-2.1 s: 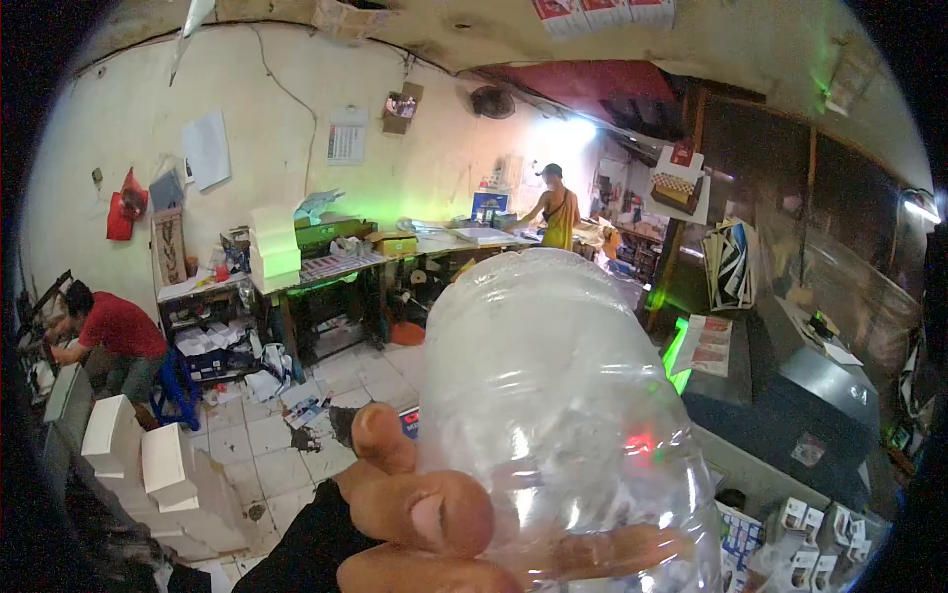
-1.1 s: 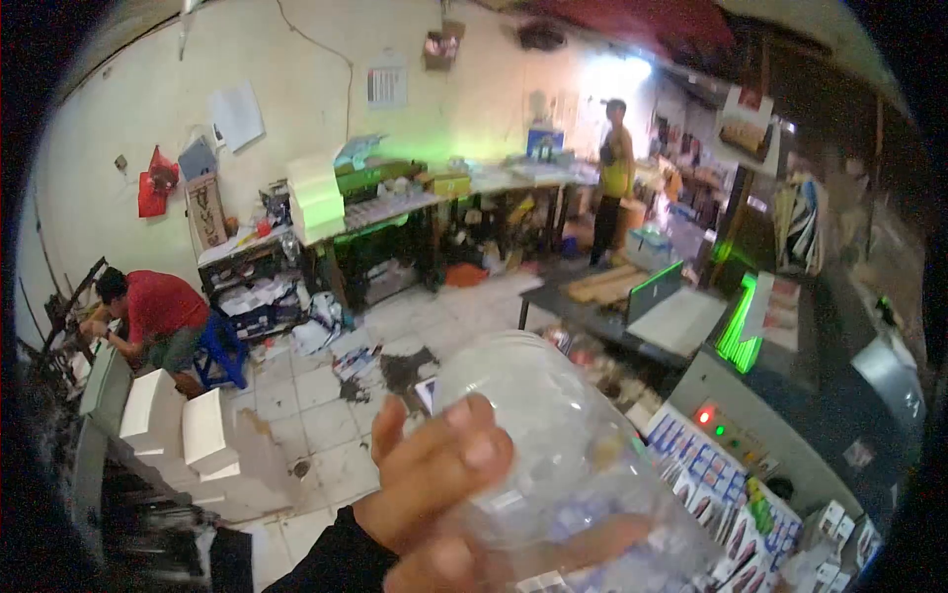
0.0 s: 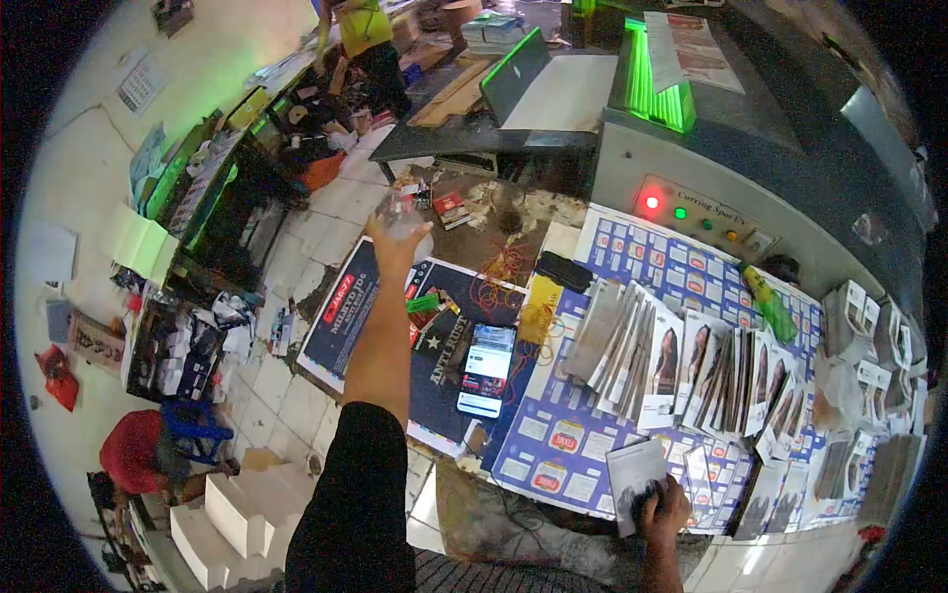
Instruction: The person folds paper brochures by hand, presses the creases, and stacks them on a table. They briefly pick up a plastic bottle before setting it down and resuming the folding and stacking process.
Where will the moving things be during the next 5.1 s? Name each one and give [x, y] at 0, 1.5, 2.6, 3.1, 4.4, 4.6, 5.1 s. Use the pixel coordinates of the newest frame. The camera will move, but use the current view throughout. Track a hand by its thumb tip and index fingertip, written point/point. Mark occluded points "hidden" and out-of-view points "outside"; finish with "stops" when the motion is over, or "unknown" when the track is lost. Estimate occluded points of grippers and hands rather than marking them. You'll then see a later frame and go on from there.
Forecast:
printed paper brochure: [638, 482] [615, 508] [636, 488] [621, 482] stops
left hand: [428, 224]/[381, 209] [595, 499]/[605, 482] [618, 503]/[643, 470] [588, 471]/[604, 443] [594, 490]/[607, 449] [595, 490]/[608, 447] [589, 497]/[608, 448]
right hand: [655, 488]/[669, 471] [642, 509]/[642, 497] [642, 495]/[657, 470] [614, 491]/[630, 460] [616, 486]/[637, 457] stops

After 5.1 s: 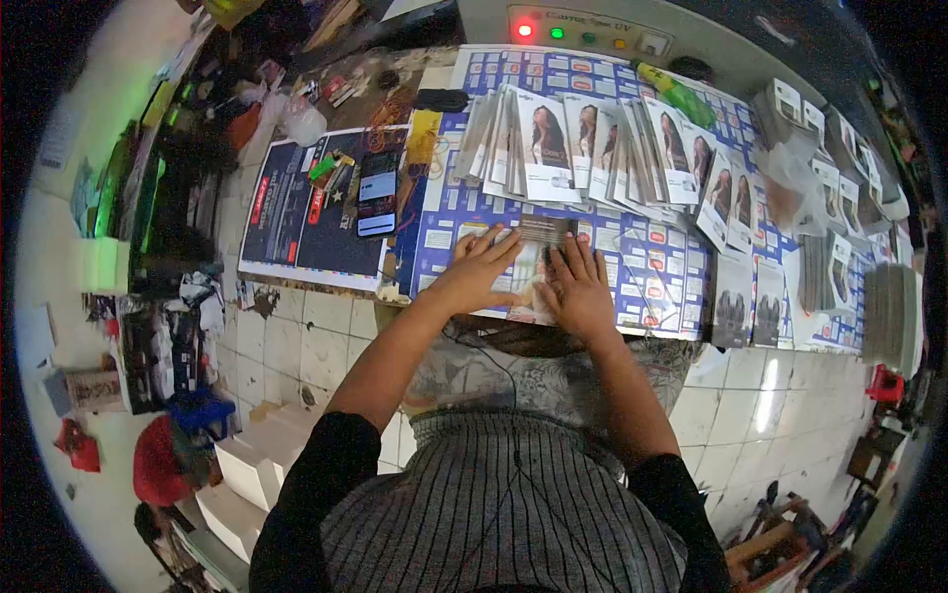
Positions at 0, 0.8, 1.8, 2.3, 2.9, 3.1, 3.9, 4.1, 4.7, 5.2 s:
printed paper brochure: [539, 268] [540, 266] [543, 268] [547, 270] [539, 141] [549, 153] [555, 142] stops
printed paper brochure: [730, 299] [730, 299] [730, 299] [730, 299] [730, 299] [730, 299] [568, 267] [549, 278] [563, 281] [568, 274]
clear acrylic creasing block: [662, 294] [662, 294] [605, 236] [643, 269] [673, 285] stops
left hand: [516, 301]/[519, 241] [523, 301]/[533, 242] [513, 296]/[557, 251] [546, 312]/[561, 250] [491, 144]/[478, 144] [515, 166]/[500, 176] [569, 279]/[578, 271] [543, 288]/[560, 284] [539, 287]/[530, 257] [562, 294]/[579, 266]
right hand: [541, 281]/[555, 244] [555, 279]/[571, 242] [610, 238]/[606, 217] [634, 280]/[638, 258] [674, 310]/[682, 295] [698, 313]/[704, 301] [575, 320]/[617, 277] [566, 314]/[602, 273] [599, 288]/[597, 278] [639, 271]/[616, 264]

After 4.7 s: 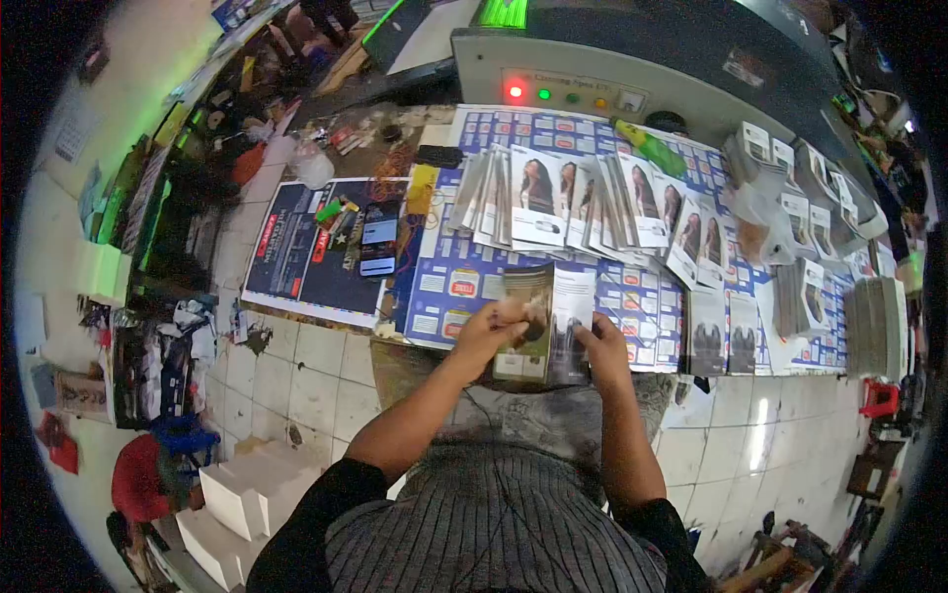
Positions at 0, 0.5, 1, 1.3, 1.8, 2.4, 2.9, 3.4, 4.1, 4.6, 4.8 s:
printed paper brochure: [545, 323] [551, 317] [532, 313] [530, 313] [527, 314] [526, 314] [524, 314] [528, 316] [529, 314] [534, 316] [525, 201]
clear acrylic creasing block: [652, 323] [652, 323] [652, 323] [652, 323] [652, 323] [652, 323] [631, 312] [581, 285] [575, 345] [621, 303] [629, 313]
left hand: [522, 325]/[514, 299] [543, 333]/[558, 307] [509, 312]/[513, 290] [497, 316]/[501, 292] [500, 324]/[505, 293] [500, 329]/[504, 295] [507, 336]/[507, 292] [507, 339]/[522, 303] [504, 337]/[521, 302] [540, 356]/[548, 338] [496, 214]/[492, 202]
right hand: [576, 325]/[574, 317] [613, 310]/[592, 304] [547, 326]/[565, 295] [525, 324]/[544, 289] [523, 327]/[541, 290] [523, 326]/[543, 289] [615, 318]/[632, 291] [588, 295]/[586, 269] [581, 351]/[564, 335] [622, 316]/[638, 289] [642, 329]/[659, 306]

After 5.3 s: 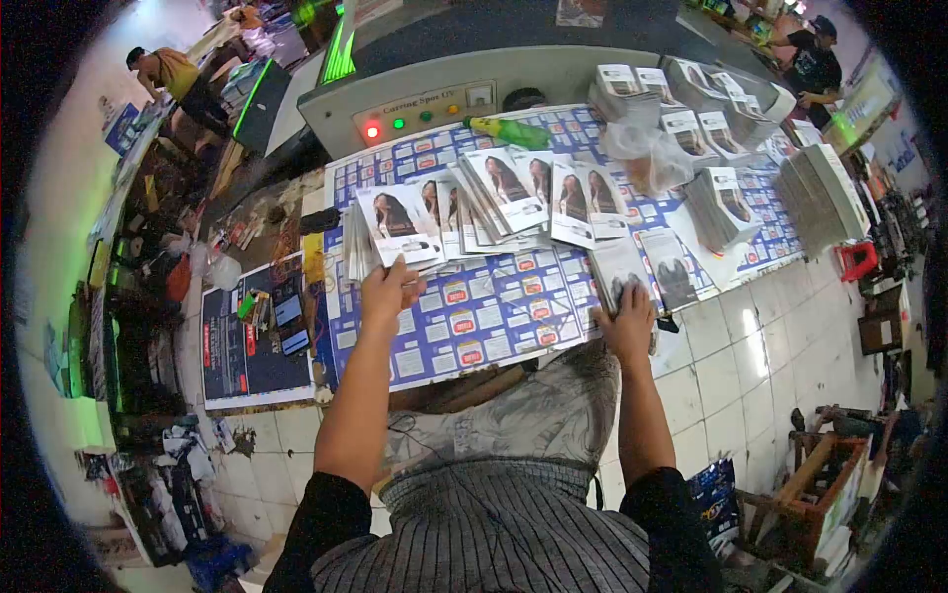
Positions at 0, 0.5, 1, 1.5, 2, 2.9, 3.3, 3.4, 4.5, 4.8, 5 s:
printed paper brochure: [624, 277] [455, 312] [409, 339] [463, 333] [470, 328] [441, 334] stops
clear acrylic creasing block: [555, 296] [555, 296] [555, 296] [555, 296] [555, 296] [555, 296] [555, 296] [555, 296] [488, 339] [475, 284] [471, 281]
left hand: [395, 252]/[401, 262] [467, 341]/[474, 326] [384, 349]/[417, 334] [421, 335]/[409, 316] [468, 353]/[464, 316] [426, 366]/[412, 325] [426, 370]/[413, 326] [426, 370]/[413, 326] [427, 373]/[435, 328] stops
right hand: [603, 305]/[629, 276] [469, 371]/[476, 324] [430, 371]/[422, 343] [494, 320]/[501, 308] [496, 319]/[488, 319] [448, 350]/[443, 313] [448, 350]/[443, 314] [448, 350]/[443, 314] [492, 344]/[481, 317] [483, 288]/[465, 269] [483, 284]/[460, 264]

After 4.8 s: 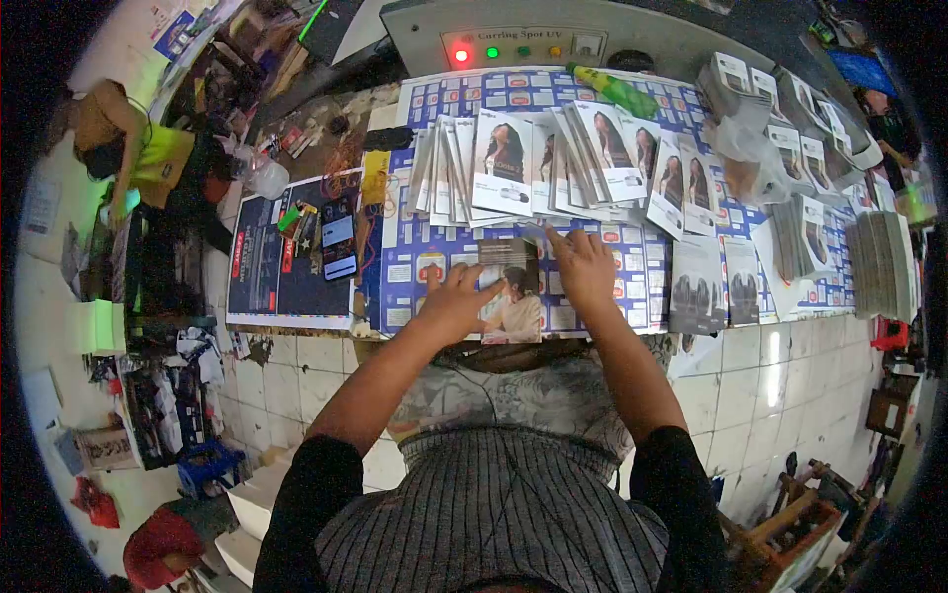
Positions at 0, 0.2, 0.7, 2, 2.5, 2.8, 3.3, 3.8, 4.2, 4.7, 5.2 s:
printed paper brochure: [510, 291] [510, 291] [512, 291] [502, 168] stops
printed paper brochure: [692, 288] [692, 288] [692, 288] [642, 298] [487, 291] [471, 311] [523, 291] [509, 294] [497, 290] stops
clear acrylic creasing block: [557, 245] [554, 241] [564, 318] hidden [631, 269] stops
left hand: [485, 325]/[502, 281] [485, 326]/[503, 280] [497, 332]/[507, 277] [555, 324]/[555, 289] [492, 307]/[507, 295] [422, 304]/[456, 283] [502, 299]/[514, 271] [512, 309]/[512, 272] [474, 305]/[473, 270] stops
right hand: [565, 252]/[551, 226] [566, 248]/[547, 220] [575, 321]/[560, 303] [625, 335]/[652, 303] [520, 326]/[534, 292] [507, 318]/[509, 305] [569, 289]/[577, 281] [525, 298]/[527, 268] [501, 300]/[512, 262] stops

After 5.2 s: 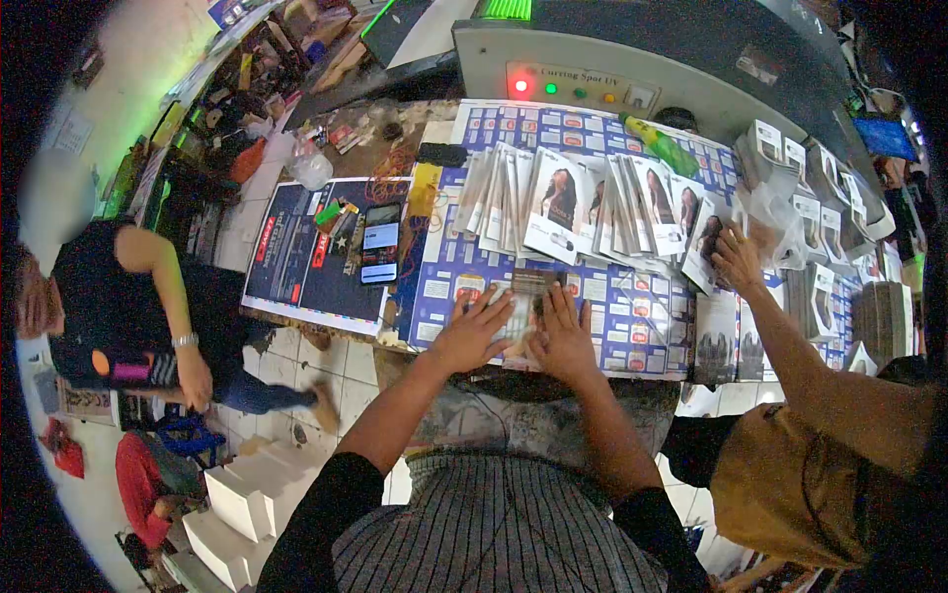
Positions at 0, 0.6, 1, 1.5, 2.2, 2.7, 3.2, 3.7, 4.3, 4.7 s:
printed paper brochure: [530, 319] [534, 319] [536, 321] [536, 320] [549, 267] [564, 208] [574, 220] stops
printed paper brochure: [714, 338] [714, 338] [714, 338] [714, 338] [715, 332] [691, 357] [546, 322] [508, 340] [549, 328] [535, 325]
clear acrylic creasing block: [652, 314] [650, 324] [586, 297] [584, 328] [658, 324] stops
left hand: [508, 338]/[510, 299] [509, 340]/[525, 307] [509, 340]/[532, 311] [511, 341]/[532, 310] [510, 263]/[509, 257] [560, 239]/[525, 208] [525, 329]/[538, 320] [465, 325]/[499, 311] [538, 349]/[546, 316] [530, 353]/[536, 315]
right hand: [531, 334]/[547, 292] [635, 329]/[653, 300] [588, 321]/[584, 297] [594, 327]/[580, 305] [692, 340]/[722, 330] [684, 376]/[694, 359] [565, 347]/[593, 317] [532, 359]/[535, 342] [577, 337]/[588, 320] [557, 343]/[557, 314]

